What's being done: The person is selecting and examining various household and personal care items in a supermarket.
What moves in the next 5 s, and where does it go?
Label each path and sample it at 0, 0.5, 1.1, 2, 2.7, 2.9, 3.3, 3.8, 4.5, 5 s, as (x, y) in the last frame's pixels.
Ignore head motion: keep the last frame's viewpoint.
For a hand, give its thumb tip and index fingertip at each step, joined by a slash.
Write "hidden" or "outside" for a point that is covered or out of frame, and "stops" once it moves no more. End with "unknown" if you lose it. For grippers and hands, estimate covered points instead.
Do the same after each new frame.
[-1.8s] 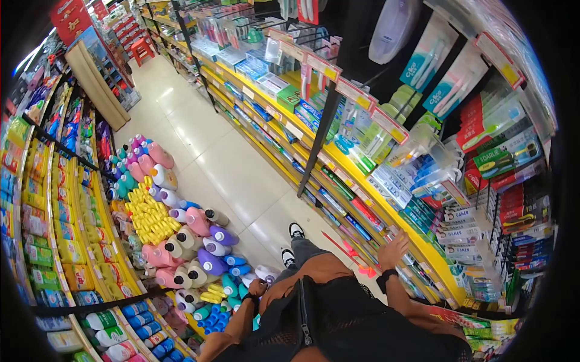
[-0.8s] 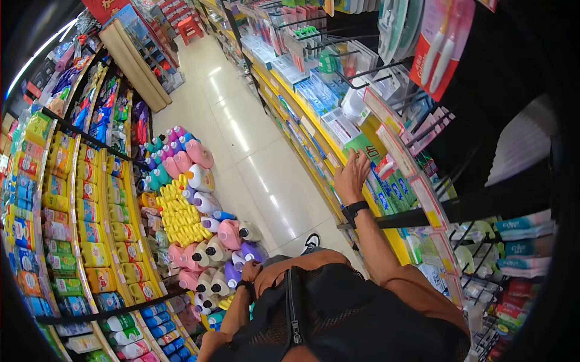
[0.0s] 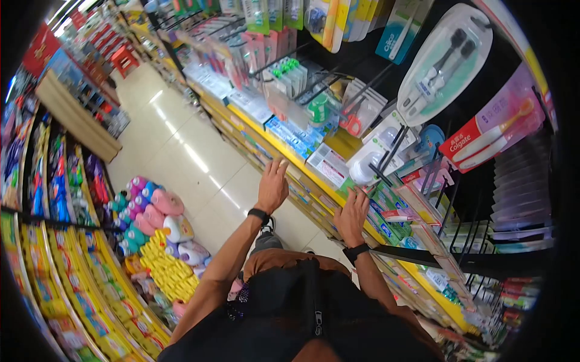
blue toothpaste box: (288, 138) (290, 146) (292, 183) (341, 167) (323, 149) stops
silver-white Labai toothpaste box: (249, 106) (249, 106) (249, 106) (249, 106) (251, 106) (253, 106) (250, 109) (248, 116) (245, 141) (254, 138)
left hand: (283, 178)/(288, 160) (276, 140)/(286, 130) (282, 184)/(295, 174) (291, 156)/(291, 140) (245, 117)/(252, 101) (243, 112)/(250, 98) (241, 111)/(251, 98) (243, 121)/(252, 108) (239, 145)/(247, 132) (243, 138)/(252, 119)
right hand: (340, 207)/(350, 186) (327, 206)/(343, 186) (298, 200)/(301, 178) (344, 196)/(361, 186) (303, 194)/(324, 181) (293, 198)/(312, 187) (277, 192)/(293, 179) (268, 178)/(281, 165) (253, 161)/(268, 139) (270, 162)/(276, 145)

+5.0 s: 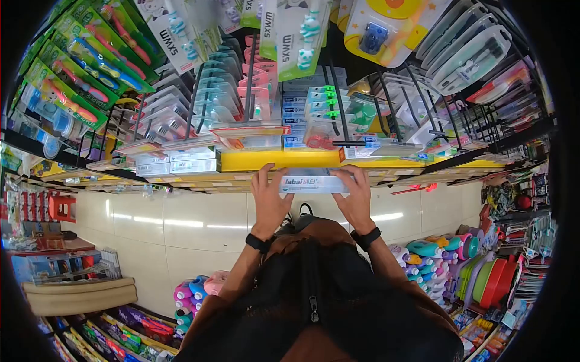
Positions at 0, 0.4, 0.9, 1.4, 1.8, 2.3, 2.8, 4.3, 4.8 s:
blue toothpaste box: (381, 143) (381, 143) (381, 143) (372, 150) (375, 154) (367, 185) (333, 177) (311, 137) (311, 137)
silver-white Labai toothpaste box: (313, 184) (329, 181) (313, 162) (314, 156) (314, 156) (316, 155) (316, 155) (314, 158) (313, 163)
left hand: (287, 190)/(285, 167) (304, 187)/(301, 168) (286, 171)/(283, 152) (291, 172)/(289, 146) (291, 174)/(288, 147) (346, 188)/(344, 160) (312, 184)/(311, 165) (292, 175)/(286, 152) (288, 179)/(285, 153)
right hand: (335, 189)/(334, 172) (344, 187)/(347, 170) (379, 168)/(387, 149) (389, 155)/(396, 142) (391, 159)/(398, 146) (372, 192)/(378, 179) (342, 181)/(343, 166) (336, 164)/(336, 145) (337, 169)/(337, 153)

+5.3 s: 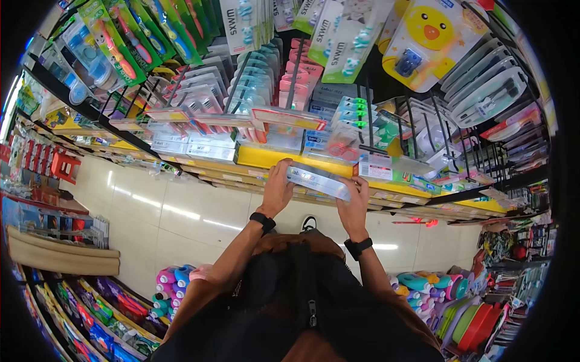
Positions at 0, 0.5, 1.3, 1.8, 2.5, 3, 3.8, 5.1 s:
silver-white Labai toothpaste box: (318, 181) (275, 179) (266, 154) (270, 153) (271, 152) (270, 152) stops
silver-white Labai toothpaste box: (211, 148) (211, 148) (211, 148) (211, 148) (214, 152) (212, 154) (219, 169) (325, 167)
left hand: (289, 181)/(292, 161) (250, 183)/(252, 162) (247, 175)/(248, 152) (212, 167)/(206, 146) (206, 161)/(201, 141) (202, 160)/(200, 143) (205, 179)/(196, 164) (267, 209)/(265, 191)
right hand: (340, 196)/(343, 177) (302, 193)/(301, 175) (291, 168)/(302, 149) (291, 167)/(307, 152) (290, 166)/(308, 156) (287, 164)/(304, 156) (293, 178)/(302, 157) (341, 181)/(346, 162)

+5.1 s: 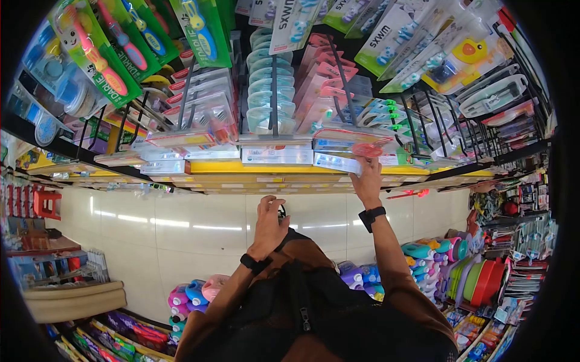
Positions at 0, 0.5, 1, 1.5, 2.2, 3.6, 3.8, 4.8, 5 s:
blue toothpaste box: (343, 146) (343, 146) (338, 145) (341, 155) (304, 188) (275, 152) stops
silver-white Labai toothpaste box: (338, 163) (340, 158) (337, 160) (337, 160) (337, 160) (347, 171) (353, 182) (221, 180) (210, 172)
left hand: (287, 216)/(283, 198) (284, 218)/(280, 203) (284, 221)/(279, 207) (284, 220)/(280, 208) (284, 199)/(282, 178) (272, 194)/(272, 176) (290, 203)/(290, 187) (208, 191)/(200, 173) (195, 182)/(189, 163)
right hand: (353, 173)/(356, 155) (356, 160)/(364, 147) (353, 151)/(361, 143) (359, 163)/(367, 150) (323, 196)/(323, 184) (354, 182)/(364, 170) (356, 195)/(368, 187) (297, 176)/(300, 152) (300, 154)/(303, 138)

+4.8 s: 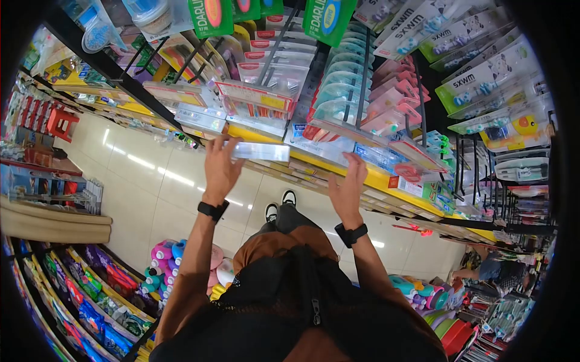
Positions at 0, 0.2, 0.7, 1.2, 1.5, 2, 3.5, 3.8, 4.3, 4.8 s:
blue toothpaste box: (320, 145) (320, 145) (317, 145) (333, 157) (337, 164) (335, 176) (372, 165) stops
silver-white Labai toothpaste box: (260, 152) (249, 141) (257, 139) (257, 136) stops
left hand: (242, 158)/(242, 138) (231, 145)/(232, 125) (238, 144)/(240, 125) (242, 146)/(242, 123) (258, 147)/(257, 127) (265, 152)/(263, 131) (251, 235)/(243, 228) (249, 264)/(243, 263) (234, 265)/(230, 264) (190, 244)/(189, 242)
right hand: (334, 174)/(346, 152) (343, 154)/(352, 140) (337, 145)/(346, 130) (346, 170)/(358, 159) (348, 179)/(359, 167) (351, 188)/(362, 175) (374, 179)/(386, 164) (332, 180)/(336, 164) (249, 166)/(244, 145) (243, 197)/(245, 191)

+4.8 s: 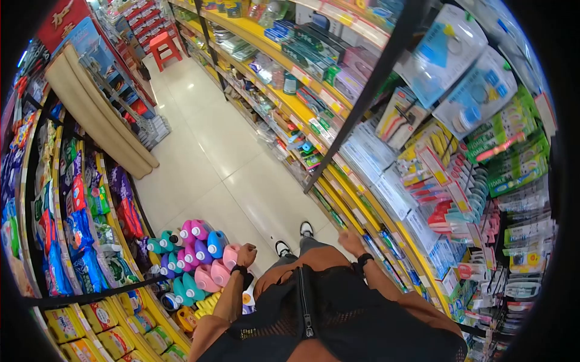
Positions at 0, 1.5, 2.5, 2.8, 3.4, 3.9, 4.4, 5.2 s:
left hand: (255, 246)/(253, 243) (224, 114)/(226, 114) (273, 33)/(272, 20) (274, 37)/(273, 22) (275, 40)/(275, 24) (274, 40)/(276, 28) (276, 39)/(280, 25) (292, 38)/(299, 25)
right hand: (337, 236)/(338, 232) (264, 99)/(263, 95) (300, 61)/(310, 52) (301, 62)/(311, 52) (299, 61)/(311, 52) (298, 61)/(310, 53) (299, 62)/(309, 55) (305, 65)/(315, 53)

